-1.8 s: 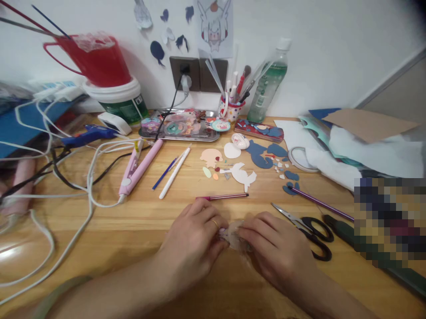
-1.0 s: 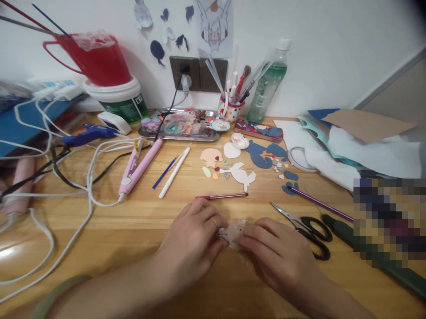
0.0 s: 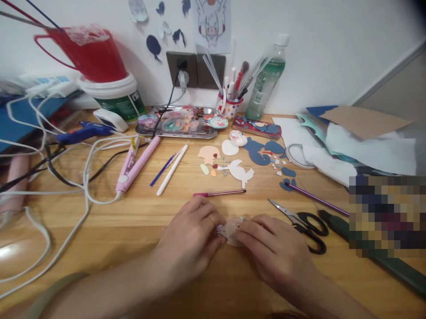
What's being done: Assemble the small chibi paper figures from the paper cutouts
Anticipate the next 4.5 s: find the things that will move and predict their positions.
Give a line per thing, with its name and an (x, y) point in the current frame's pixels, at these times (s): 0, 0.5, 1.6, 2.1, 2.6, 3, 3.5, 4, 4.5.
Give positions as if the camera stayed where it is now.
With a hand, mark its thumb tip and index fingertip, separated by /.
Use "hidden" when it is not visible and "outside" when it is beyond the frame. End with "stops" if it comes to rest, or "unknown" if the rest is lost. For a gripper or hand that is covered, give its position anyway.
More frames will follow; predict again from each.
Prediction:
chibi paper figure with light brown hair: (232, 230) (232, 231) (232, 229) (231, 230) (231, 229) (233, 231) (232, 229) (232, 232) (231, 241)
left hand: (224, 233)/(225, 231) (223, 232)/(225, 230) (222, 232)/(225, 229) (222, 234)/(225, 231) (222, 234)/(224, 231) (222, 234)/(224, 231) (222, 233)/(224, 228) (220, 233)/(226, 229) (216, 222)/(238, 217)
right hand: (245, 243)/(237, 238) (243, 241)/(235, 237) (244, 242)/(236, 237) (245, 242)/(237, 240) (245, 243)/(237, 239) (245, 242)/(238, 238) (245, 243)/(238, 239) (247, 241)/(238, 239) (254, 221)/(245, 221)

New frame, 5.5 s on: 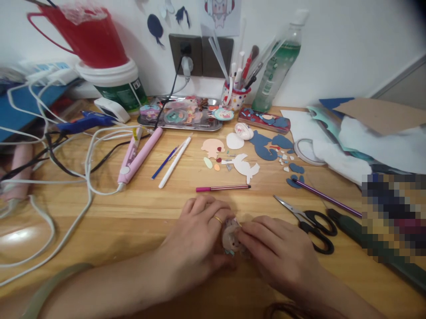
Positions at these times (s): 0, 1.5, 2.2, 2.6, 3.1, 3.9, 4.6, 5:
right hand: (249, 240)/(238, 235) (244, 246)/(235, 240) (252, 238)/(240, 231) (251, 241)/(240, 237) (250, 241)/(241, 232) (258, 240)/(247, 237) (257, 236)/(248, 233) (260, 232)/(250, 230)

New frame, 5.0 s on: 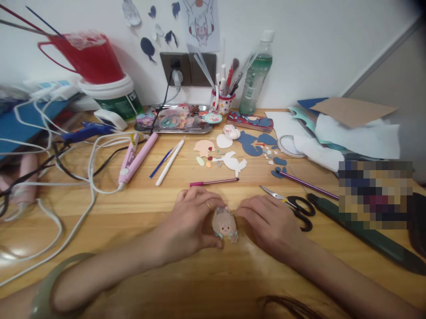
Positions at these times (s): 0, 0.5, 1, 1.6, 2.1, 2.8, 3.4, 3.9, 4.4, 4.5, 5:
right hand: (246, 215)/(238, 215) (246, 218)/(238, 219) (247, 218)/(239, 220) (249, 218)/(240, 220) (250, 216)/(240, 220) (252, 215)/(241, 219) (252, 221)/(242, 224) (251, 228)/(242, 230) (251, 228)/(242, 232) (250, 231)/(241, 235) (249, 229)/(241, 230)

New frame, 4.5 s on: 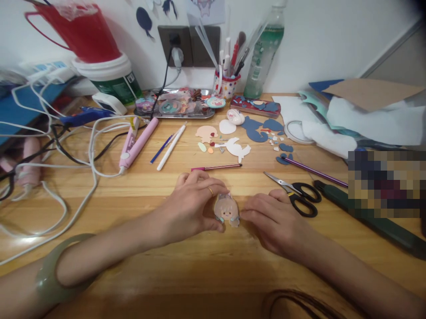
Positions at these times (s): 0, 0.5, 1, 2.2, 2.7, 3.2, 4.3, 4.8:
thin yellow stick tool: hidden hidden (236, 195) (240, 195) (238, 198) (229, 204) (229, 199) (229, 200)
left hand: (226, 229)/(230, 194) (227, 230)/(229, 193) (220, 243)/(228, 192) (231, 239)/(230, 188) (229, 233)/(227, 188) stops
right hand: (252, 216)/(242, 219) (251, 214)/(243, 215) (248, 197)/(238, 193) (247, 198)/(237, 193) (247, 199)/(236, 194) (245, 208)/(231, 206) stops

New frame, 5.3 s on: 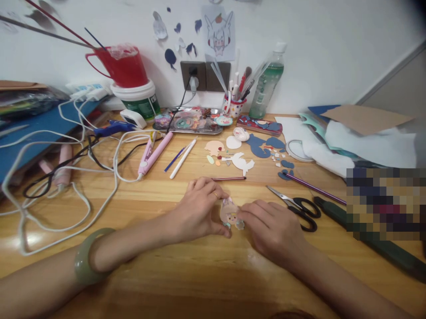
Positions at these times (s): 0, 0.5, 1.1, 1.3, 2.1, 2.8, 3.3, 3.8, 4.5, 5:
left hand: (232, 240)/(231, 199) (233, 239)/(231, 200) (233, 239)/(231, 199) (232, 238)/(230, 199) (232, 239)/(229, 199) (232, 240)/(229, 199) (232, 238)/(230, 199) (233, 239)/(230, 199) (222, 222)/(231, 207) (223, 221)/(225, 209)
right hand: (249, 217)/(239, 215) (251, 216)/(239, 214) (250, 217)/(239, 216) (250, 214)/(240, 213) (245, 216)/(238, 214) (242, 219)/(236, 217) (247, 212)/(239, 212) (248, 213)/(241, 212) (250, 205)/(245, 203) (242, 213)/(237, 213)

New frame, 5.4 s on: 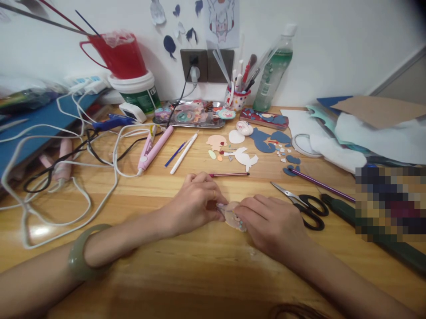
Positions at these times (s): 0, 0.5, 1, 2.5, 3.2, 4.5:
right hand: (245, 215)/(238, 215) (245, 217)/(237, 218) (244, 215)/(237, 214) (243, 210)/(240, 212) (244, 211)/(239, 210) (249, 207)/(244, 208)

